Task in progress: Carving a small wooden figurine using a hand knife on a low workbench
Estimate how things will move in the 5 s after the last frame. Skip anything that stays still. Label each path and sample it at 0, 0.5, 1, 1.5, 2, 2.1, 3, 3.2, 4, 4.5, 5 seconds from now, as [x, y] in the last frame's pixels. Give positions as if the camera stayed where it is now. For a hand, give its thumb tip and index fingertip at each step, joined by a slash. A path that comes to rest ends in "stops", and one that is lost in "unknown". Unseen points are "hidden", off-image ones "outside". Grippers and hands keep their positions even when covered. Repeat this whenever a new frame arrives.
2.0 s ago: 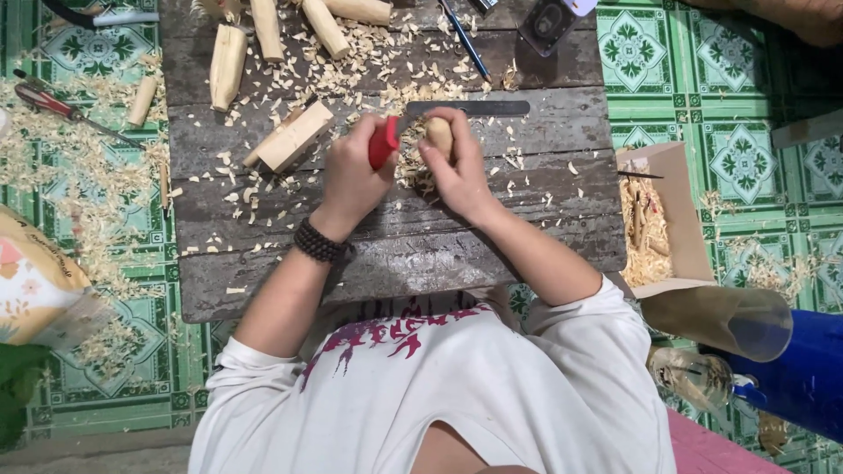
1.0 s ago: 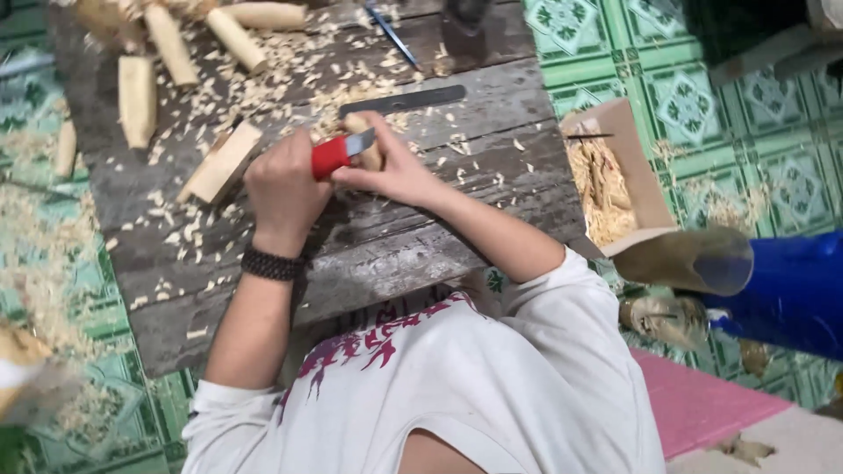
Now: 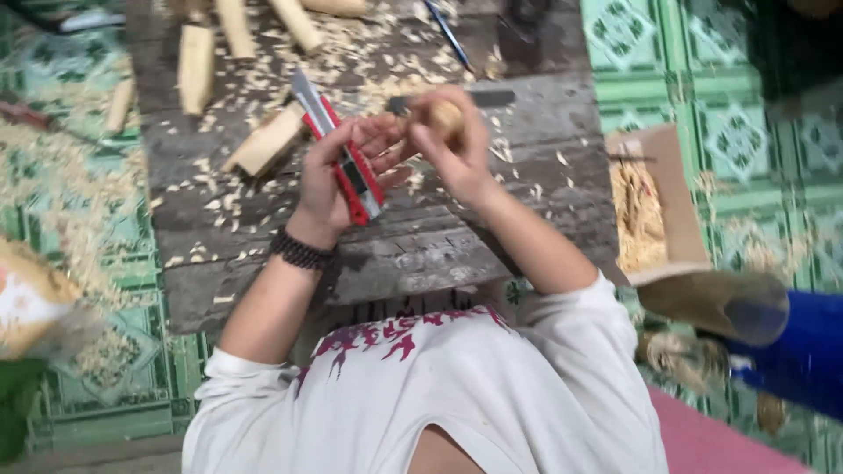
red utility knife: [342, 153] [363, 154] [356, 138] [371, 140] [370, 140] [370, 134] [367, 143] [367, 136] [366, 149] [372, 141] [365, 139]
small tapered wooden figurine blank: [441, 121] [403, 143] [390, 130] [398, 136] [408, 138] [408, 133] [408, 137] [408, 134] [413, 141] [413, 135] [417, 130]
left hand: [349, 123]/[390, 119] [362, 157]/[354, 111] [336, 135]/[330, 121] [362, 155]/[350, 133] [338, 138]/[343, 134] [345, 136]/[347, 130] [346, 122]/[334, 126] [339, 128]/[336, 119] [351, 130]/[344, 134] [346, 134]/[346, 125] [340, 148]/[345, 123]
right hand: [414, 131]/[419, 103] [391, 169]/[381, 127] [373, 143]/[368, 122] [379, 133]/[382, 134] [388, 130]/[394, 142] [389, 122]/[393, 137] [378, 139]/[391, 134] [382, 125]/[386, 133] [382, 145]/[393, 137] [389, 125]/[395, 134] [388, 133]/[400, 117]

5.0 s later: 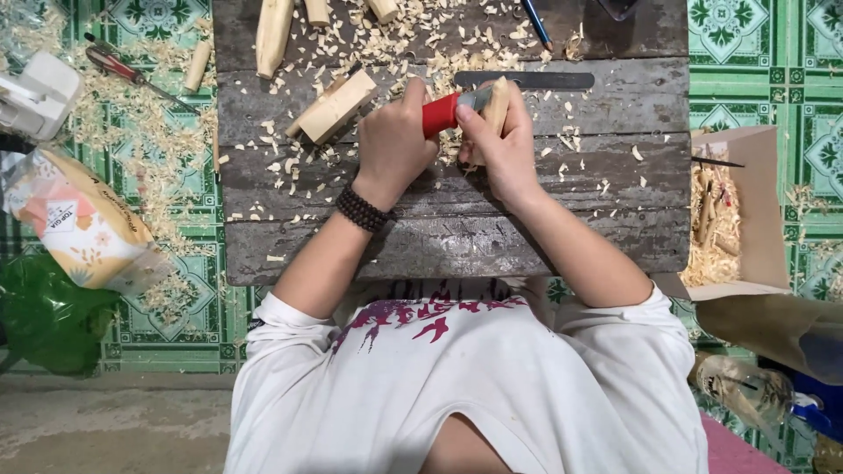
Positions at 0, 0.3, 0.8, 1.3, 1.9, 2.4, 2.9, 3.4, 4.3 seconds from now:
small tapered wooden figurine blank: [494, 109] [485, 116] [487, 113] [494, 118] [498, 122] [498, 117] [490, 118] [488, 129] [493, 125]
left hand: [410, 122]/[418, 96] [411, 117]/[419, 93] [415, 119]/[419, 104] [422, 109]/[421, 102] [420, 120]/[429, 110] [420, 122]/[422, 115] [423, 108]/[414, 103] [428, 118]/[426, 106] [428, 109]/[424, 108]
right hand: [463, 110]/[477, 94] [457, 134]/[465, 82] [457, 124]/[466, 96] [466, 110]/[468, 104] [458, 132]/[470, 110] [460, 125]/[475, 112] [464, 109]/[460, 106] [459, 124]/[463, 114] [459, 131]/[484, 106]

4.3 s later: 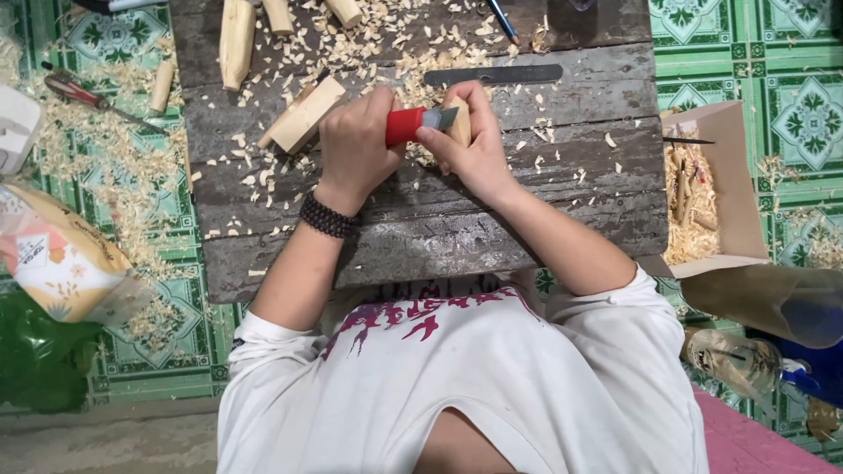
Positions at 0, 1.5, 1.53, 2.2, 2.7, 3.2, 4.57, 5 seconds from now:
left hand: [392, 112]/[388, 111] [406, 116]/[391, 116] [406, 118]/[391, 117] [412, 129]/[400, 123] [409, 142]/[397, 131] [387, 127]/[384, 119] [392, 112]/[380, 115] [382, 122]/[383, 122]
right hand: [423, 133]/[447, 105] [408, 127]/[431, 104] [409, 127]/[432, 106] [408, 127]/[426, 108] [403, 138]/[423, 112] [415, 147]/[414, 110] [425, 123]/[435, 113] [415, 138]/[429, 118]

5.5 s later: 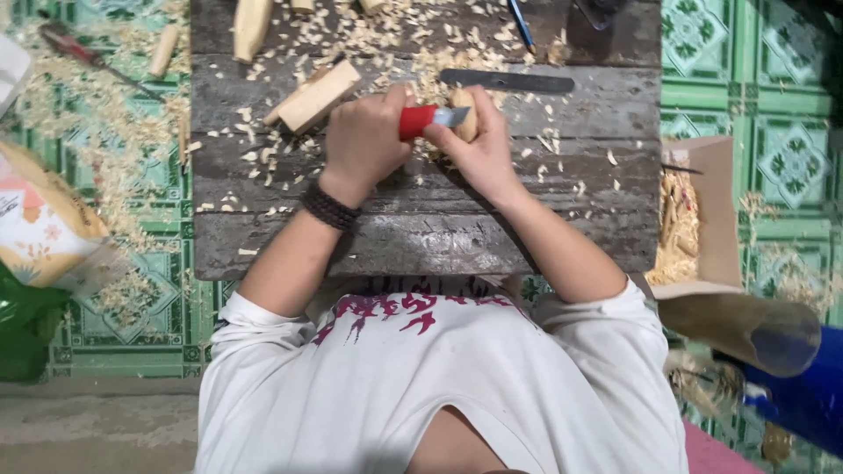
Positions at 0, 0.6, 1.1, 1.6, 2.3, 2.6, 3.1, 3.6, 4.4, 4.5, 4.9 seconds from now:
small tapered wooden figurine blank: [464, 116] [463, 120] [464, 119] [469, 117] [467, 117] [472, 122] [476, 119] [480, 120] [476, 121] stops
left hand: [397, 113]/[397, 100] [409, 139]/[408, 115] [406, 134]/[403, 115] [404, 132]/[400, 112] [406, 129]/[402, 112] [412, 109]/[404, 109] [411, 122]/[404, 108] [415, 133]/[410, 117] [411, 124]/[410, 108] [413, 118]/[413, 110] [409, 127]/[406, 117]
right hand: [427, 130]/[447, 114] [421, 132]/[443, 115] [417, 133]/[449, 111] [422, 130]/[453, 115] [421, 126]/[446, 124] [441, 109]/[446, 120] [439, 123]/[452, 127] [436, 130]/[461, 122] [446, 117]/[461, 107] [446, 118]/[466, 97] [436, 135]/[451, 110]

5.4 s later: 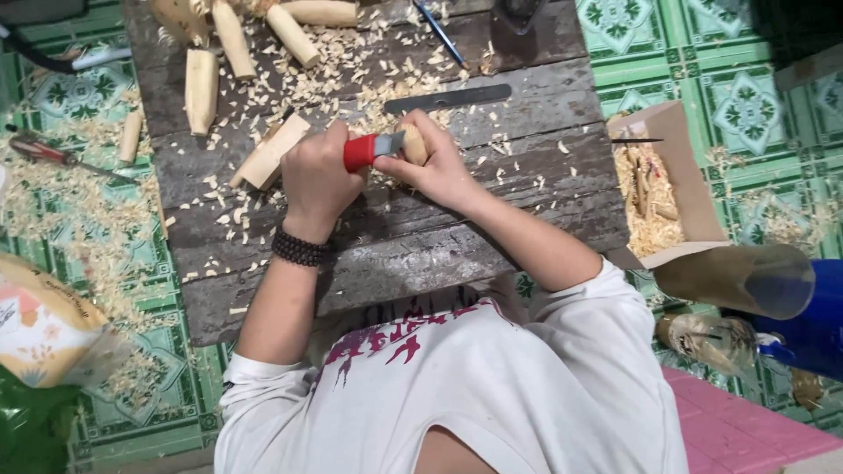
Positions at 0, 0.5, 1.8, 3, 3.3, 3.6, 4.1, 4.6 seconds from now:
red utility knife: [357, 153] [348, 152] [349, 152] [365, 162] [372, 171] [378, 171] stops
small tapered wooden figurine blank: [412, 145] [413, 150] [412, 167] [437, 168] [445, 172] [440, 172] stops
left hand: [351, 161]/[345, 148] [349, 149]/[343, 146] [379, 146]/[360, 130] [403, 164]/[395, 155] [409, 163]/[404, 172] [415, 178]/[407, 170] [423, 180]/[404, 174] [420, 174]/[405, 172]
right hand: [374, 163]/[395, 138] [385, 146]/[397, 163] [384, 149]/[379, 146] [444, 119]/[431, 161] [450, 122]/[428, 172] [458, 120]/[399, 145] [447, 125]/[399, 167] [444, 123]/[394, 165]

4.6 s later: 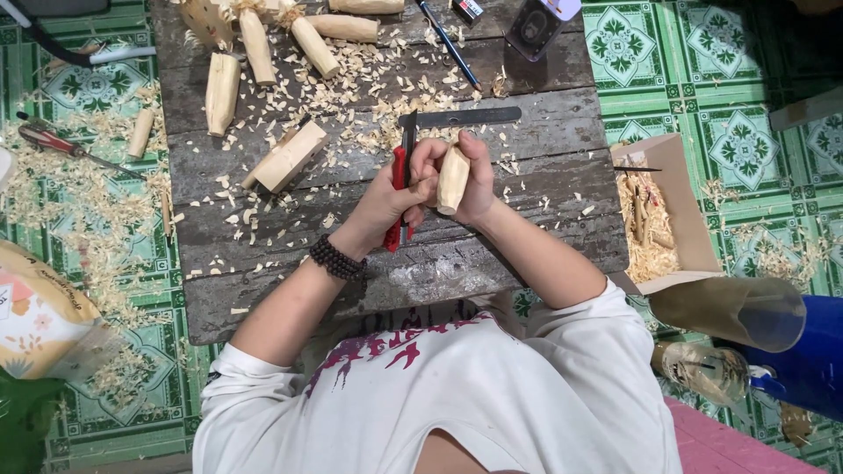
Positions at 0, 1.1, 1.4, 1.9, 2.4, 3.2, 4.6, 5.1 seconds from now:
red utility knife: [400, 179] [396, 179] [395, 178] [401, 177] [385, 173] [354, 159] [370, 166] [390, 162]
small tapered wooden figurine blank: [452, 180] [445, 185] [443, 185] [445, 192] [449, 178] [407, 215] [468, 238] [434, 139]
left hand: [437, 180]/[422, 178] [431, 170]/[425, 175] [432, 169]/[425, 174] [433, 174]/[420, 172] [419, 154]/[415, 154] [378, 143]/[381, 142] [390, 144]/[395, 148] [387, 173]/[389, 141]
right hand: [466, 131]/[413, 171] [464, 138]/[403, 155] [463, 135]/[401, 154] [461, 149]/[398, 165] [460, 128]/[406, 142] [395, 212]/[392, 210] [449, 211]/[425, 212] [420, 158]/[409, 128]

